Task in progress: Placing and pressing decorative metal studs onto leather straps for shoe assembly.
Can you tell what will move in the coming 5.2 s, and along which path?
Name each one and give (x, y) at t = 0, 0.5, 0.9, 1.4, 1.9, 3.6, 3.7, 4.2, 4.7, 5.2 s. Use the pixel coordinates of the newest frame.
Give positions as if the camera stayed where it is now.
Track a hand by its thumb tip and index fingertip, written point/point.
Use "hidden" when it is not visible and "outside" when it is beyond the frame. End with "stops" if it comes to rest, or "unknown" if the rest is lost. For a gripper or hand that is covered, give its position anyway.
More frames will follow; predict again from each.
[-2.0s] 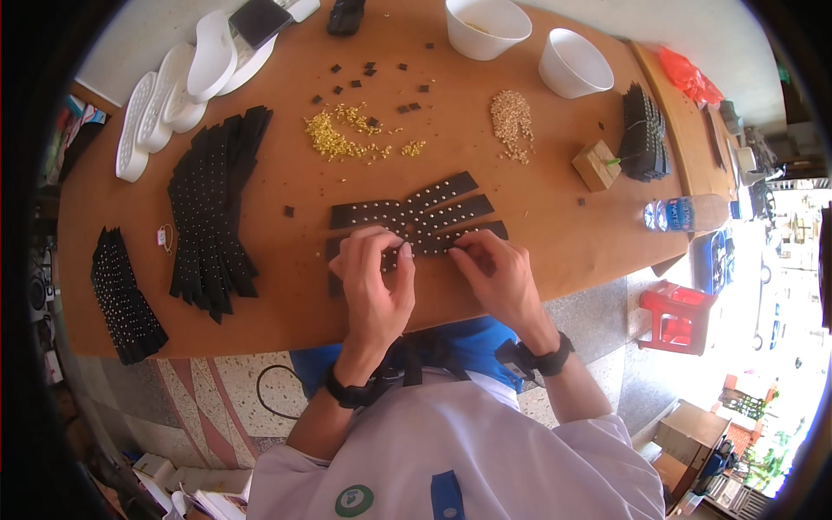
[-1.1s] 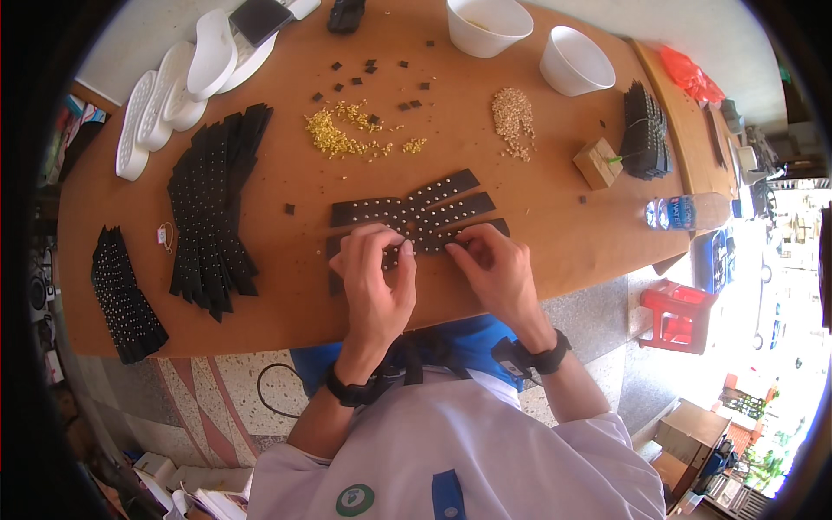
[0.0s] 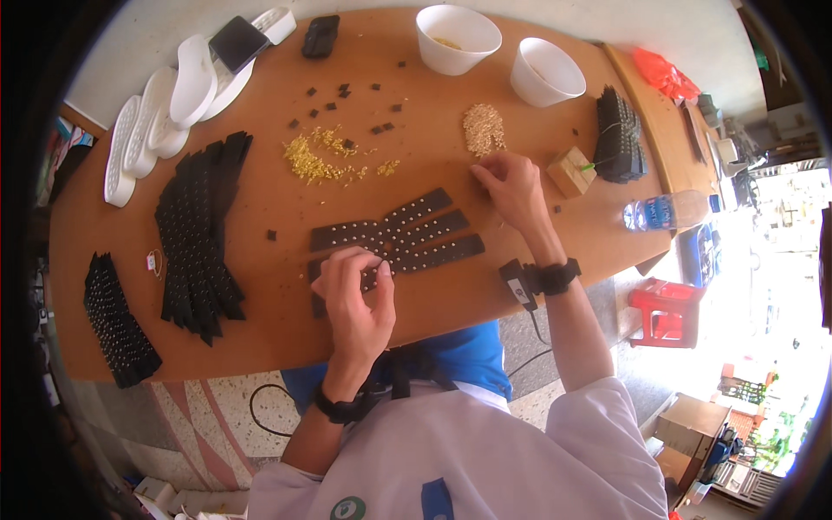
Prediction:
right hand: (477, 168)/(484, 169) (482, 183)/(488, 181) (487, 185)/(491, 184) (488, 188)/(493, 187) (441, 265)/(445, 261) (444, 274)/(442, 265) (442, 277)/(442, 269) (438, 279)/(441, 274) stops

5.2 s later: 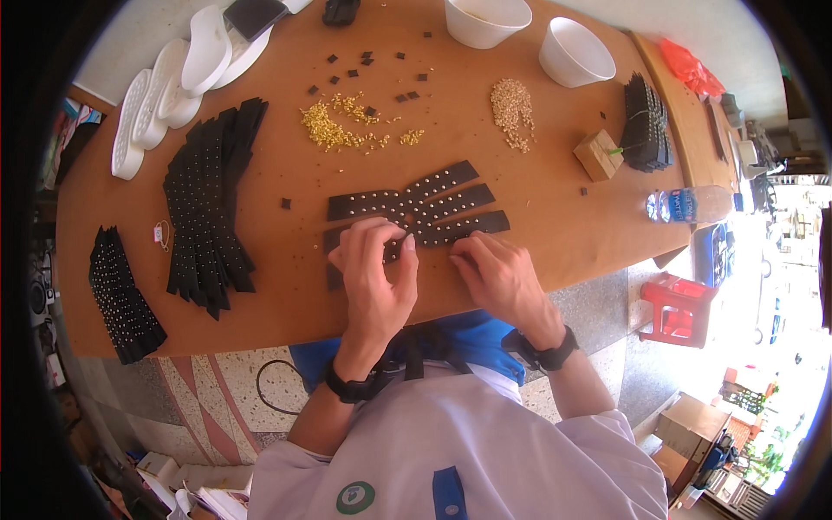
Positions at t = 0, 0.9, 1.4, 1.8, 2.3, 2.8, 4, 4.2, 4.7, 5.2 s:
left hand: (408, 241)/(401, 234) (408, 241)/(402, 235) (404, 243)/(398, 236) (406, 243)/(401, 234) (407, 242)/(400, 235) (406, 242)/(399, 234) (406, 240)/(399, 236) (415, 244)/(403, 234) (427, 253)/(418, 232) (420, 250)/(412, 232)
right hand: (459, 259)/(462, 254) (484, 235)/(484, 227) (512, 143)/(518, 142) (512, 146)/(517, 145) (516, 147)/(520, 150) (512, 151)/(518, 151) (484, 231)/(486, 224) (482, 227)/(484, 219) (516, 150)/(520, 147) (512, 143)/(518, 145)

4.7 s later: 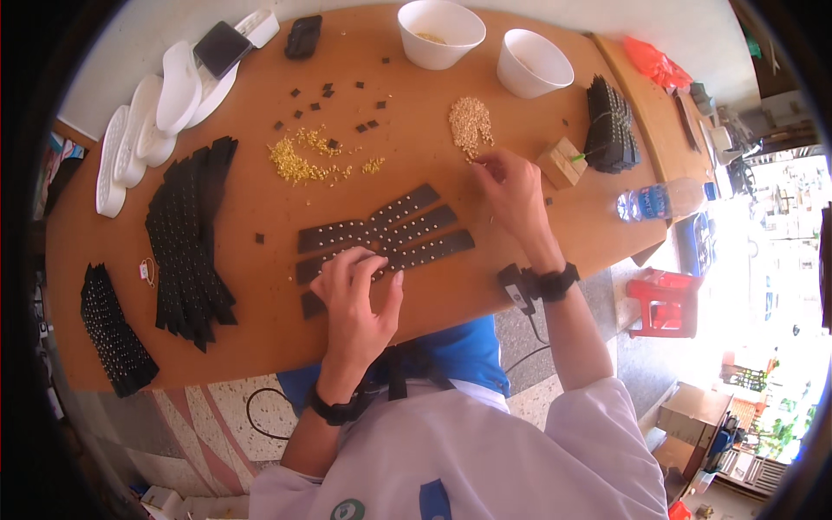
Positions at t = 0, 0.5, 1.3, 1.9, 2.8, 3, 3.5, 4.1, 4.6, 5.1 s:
right hand: (478, 168)/(482, 164) (474, 161)/(480, 162) (451, 258)/(451, 253) (482, 190)/(486, 184) (468, 236)/(472, 231) (463, 254)/(464, 249) (462, 252)/(462, 244) (456, 255)/(462, 244) (450, 254)/(461, 243) (450, 245)/(464, 239)

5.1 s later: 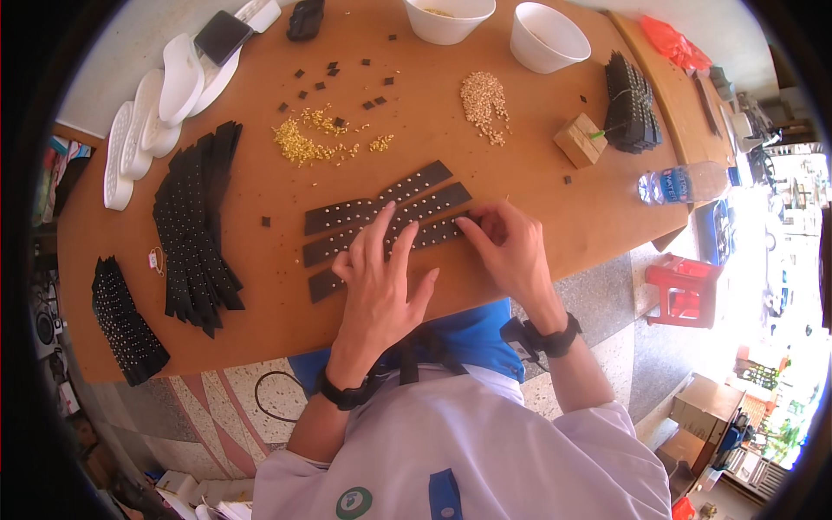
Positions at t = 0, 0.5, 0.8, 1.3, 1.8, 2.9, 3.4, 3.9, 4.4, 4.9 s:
wooden block with green-handled needle tool: (580, 140) (580, 140) (580, 140) (580, 140) (579, 133) (482, 222) (488, 220) (491, 225) (474, 224) (469, 226)
left hand: (427, 273)/(412, 223) (425, 272)/(410, 224) (425, 272)/(411, 226) (418, 270)/(408, 238) (342, 241)/(328, 216) (442, 217)/(452, 156) (443, 219)/(455, 160) (445, 212)/(457, 153) (435, 198)/(440, 144) (464, 220)/(451, 154)
right hand: (463, 225)/(478, 219) (460, 219)/(479, 216) (468, 216)/(482, 218) (573, 166)/(612, 164) (556, 135)/(595, 125) (479, 265)/(487, 202) (483, 263)/(493, 202) (484, 268)/(493, 206) (471, 262)/(472, 205) (468, 259)/(465, 206)

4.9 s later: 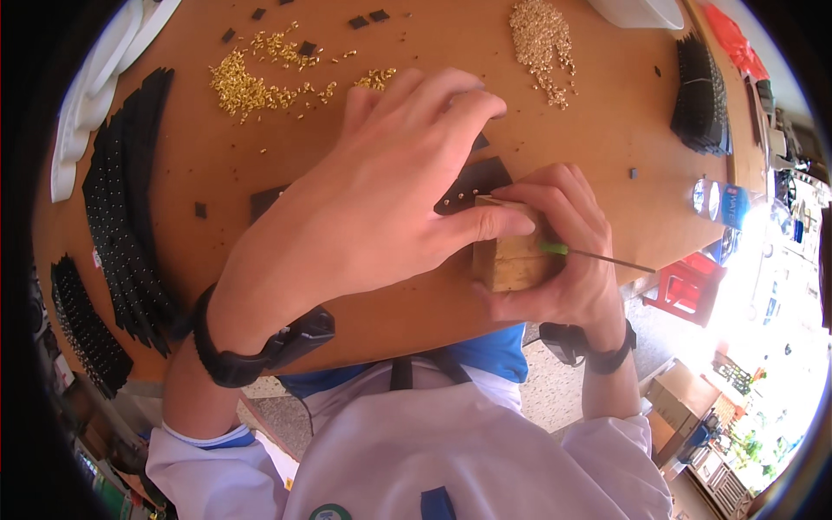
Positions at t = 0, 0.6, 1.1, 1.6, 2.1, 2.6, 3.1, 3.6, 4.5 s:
wooden block with green-handled needle tool: (514, 247) (514, 250) (515, 248) (513, 243) (532, 261) (492, 270) (486, 269) (481, 270) (482, 300)
left hand: (500, 221)/(492, 112) (495, 222)/(453, 187) (490, 217)/(468, 187) (489, 213)/(472, 182) (511, 227)/(485, 186) (471, 240)/(434, 195) (468, 230)/(441, 190) (470, 228)/(444, 199) (477, 254)/(446, 203)
right hand: (492, 269)/(503, 198) (492, 269)/(501, 203) (494, 271)/(503, 199) (491, 271)/(500, 198) (496, 280)/(510, 203) (468, 290)/(477, 216) (463, 285)/(472, 212) (463, 280)/(469, 209) (454, 304)/(465, 230)

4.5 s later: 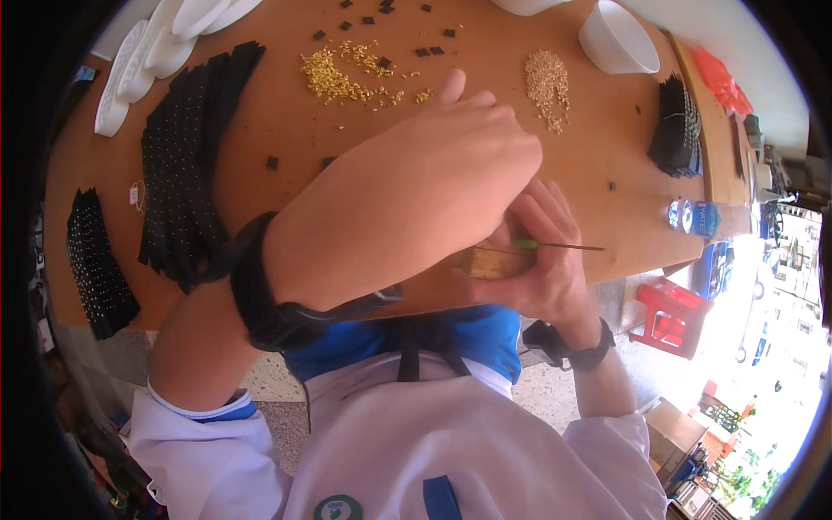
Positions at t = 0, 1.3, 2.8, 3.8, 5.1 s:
wooden block with green-handled needle tool: (497, 256) (506, 253) (488, 237) (514, 204) (528, 214)
left hand: (495, 222)/(477, 181) (484, 210)/(457, 164) (493, 194)/(447, 144) (503, 192)/(479, 148) (488, 161)/(443, 142)
right hand: (473, 266)/(488, 202) (469, 262)/(496, 198) (455, 249)/(489, 186) (503, 225)/(495, 158) (509, 245)/(515, 176)

